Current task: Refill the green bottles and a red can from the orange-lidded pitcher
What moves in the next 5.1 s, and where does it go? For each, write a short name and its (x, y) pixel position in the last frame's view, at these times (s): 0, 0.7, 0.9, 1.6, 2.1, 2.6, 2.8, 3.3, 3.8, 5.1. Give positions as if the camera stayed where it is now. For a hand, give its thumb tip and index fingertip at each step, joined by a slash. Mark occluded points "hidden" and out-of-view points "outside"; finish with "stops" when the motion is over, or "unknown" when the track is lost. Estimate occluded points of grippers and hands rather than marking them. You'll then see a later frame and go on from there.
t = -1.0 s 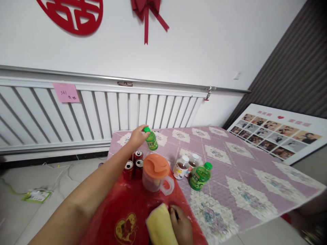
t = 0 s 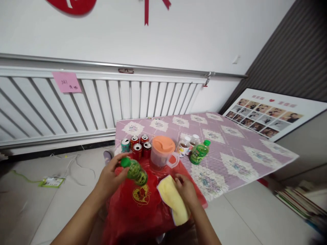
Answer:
green plastic tea bottle: (136, 171) (142, 184) (141, 186) (142, 185) (142, 184) (142, 184) (143, 184) (143, 184) (143, 183) (142, 186)
green bottle cap: (125, 162) (143, 178) (143, 179) (144, 178) (144, 177) (145, 177) (144, 177) (144, 176) (145, 176) hidden
left hand: (127, 165)/(126, 154) (140, 186)/(137, 168) (143, 191)/(141, 173) stops
right hand: (175, 177)/(173, 176) (141, 184)/(140, 172) (140, 185)/(141, 173) (142, 183)/(141, 170) (143, 181)/(143, 168) (144, 181)/(145, 166) stops

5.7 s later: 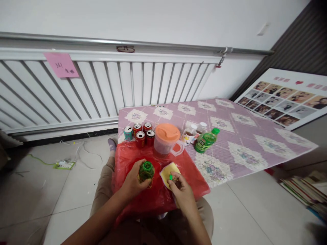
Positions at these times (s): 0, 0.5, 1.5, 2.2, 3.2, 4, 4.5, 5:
green bottle cap: (171, 178) (166, 177) (127, 183) (130, 152) stops
left hand: (148, 179)/(145, 160) (148, 180)/(144, 158) (124, 188)/(128, 180) (131, 154)/(132, 149) (148, 181)/(144, 160) (147, 176)/(143, 158) stops
right hand: (169, 179)/(169, 173) (162, 179)/(165, 173) (125, 203)/(128, 194) (133, 212)/(133, 205) (145, 202)/(145, 198) (188, 149)/(185, 148) (179, 140)/(177, 146) (184, 134)/(184, 142)

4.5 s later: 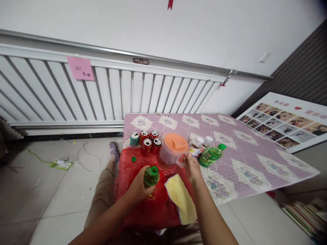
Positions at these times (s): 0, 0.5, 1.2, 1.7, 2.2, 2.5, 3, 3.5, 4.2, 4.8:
orange-lidded pitcher: (174, 149) (177, 147) (188, 145) (192, 164) (190, 175) (186, 175) (184, 176) (182, 174) stops
right hand: (188, 153)/(184, 158) (192, 147)/(191, 155) (209, 146)/(209, 156) (217, 161)/(218, 170) (209, 167)/(213, 173) (205, 166)/(211, 171) (200, 164)/(203, 167) (195, 161)/(200, 166) (192, 159)/(197, 161) (190, 158)/(196, 159)

